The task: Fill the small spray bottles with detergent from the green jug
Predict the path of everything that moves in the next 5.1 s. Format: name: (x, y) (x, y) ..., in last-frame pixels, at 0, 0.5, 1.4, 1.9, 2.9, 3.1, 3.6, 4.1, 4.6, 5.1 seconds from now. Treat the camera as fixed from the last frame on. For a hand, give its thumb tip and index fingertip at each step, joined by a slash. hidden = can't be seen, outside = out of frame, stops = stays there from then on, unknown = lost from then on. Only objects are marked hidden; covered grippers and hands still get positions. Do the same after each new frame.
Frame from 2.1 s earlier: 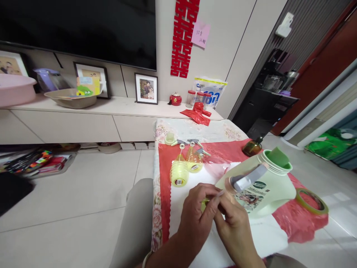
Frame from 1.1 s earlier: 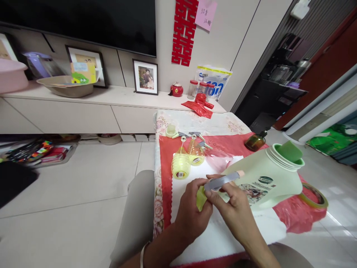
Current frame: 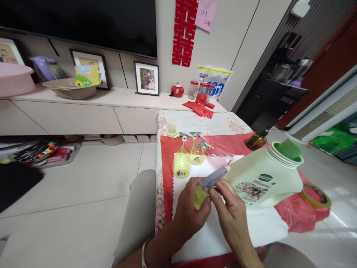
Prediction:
grey and peach spray head: (213, 179) (214, 181) (215, 185) (214, 188) (208, 187) (210, 187) (212, 189) (216, 192) (211, 188) (209, 187)
left hand: (207, 196)/(209, 182) (207, 192)/(206, 181) (204, 187)/(205, 180) (202, 186)/(206, 185) (201, 188)/(205, 183) (201, 186)/(205, 181) (200, 184)/(205, 183) (204, 202)/(205, 181) (207, 206)/(203, 178) (203, 203)/(204, 179)
right hand: (211, 189)/(208, 186) (210, 193)/(208, 184) (202, 193)/(206, 184) (208, 190)/(205, 182) (206, 192)/(207, 185) (205, 192)/(205, 181) (205, 191)/(206, 183) (203, 193)/(202, 184) (208, 191)/(208, 191) (207, 191)/(206, 189)

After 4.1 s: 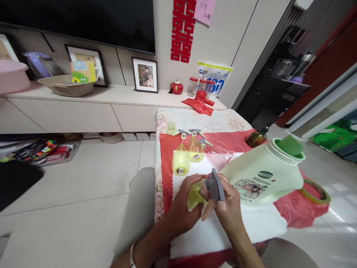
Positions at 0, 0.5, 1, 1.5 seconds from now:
grey and peach spray head: (215, 189) (210, 185) stops
right hand: (202, 190)/(202, 181) (207, 188)/(207, 188) (207, 188)/(205, 186) (205, 188)/(204, 183)

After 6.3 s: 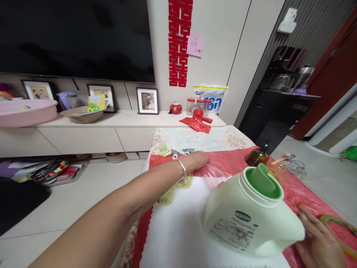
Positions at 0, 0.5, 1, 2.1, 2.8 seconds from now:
pink translucent spray bottle: (215, 177) (200, 145) (183, 225) (195, 196) (196, 192)
grey and green spray head: hidden (194, 115) (197, 168) (200, 153) (199, 152)
left hand: (205, 169)/(206, 163) (194, 126)/(194, 130) (194, 185)/(189, 189) (198, 164)/(196, 169) (204, 166)/(203, 163)
right hand: (297, 215)/(298, 207) (294, 215)/(298, 206) (293, 216)/(294, 207) (293, 215)/(293, 206) (289, 211)/(287, 203)

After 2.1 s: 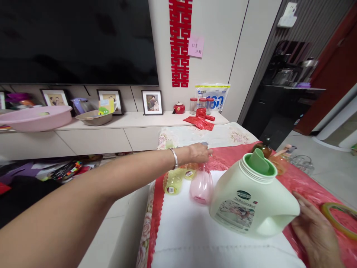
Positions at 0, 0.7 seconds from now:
left hand: (203, 157)/(201, 162) (208, 160)/(207, 157)

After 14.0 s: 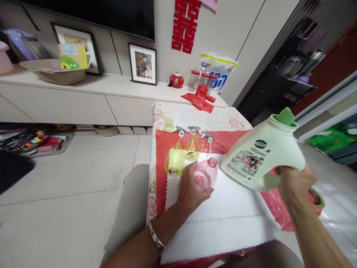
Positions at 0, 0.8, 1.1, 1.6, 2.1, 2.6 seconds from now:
grey and green spray head: (207, 137) (207, 137) (207, 137) (201, 133) (204, 126) (208, 116)

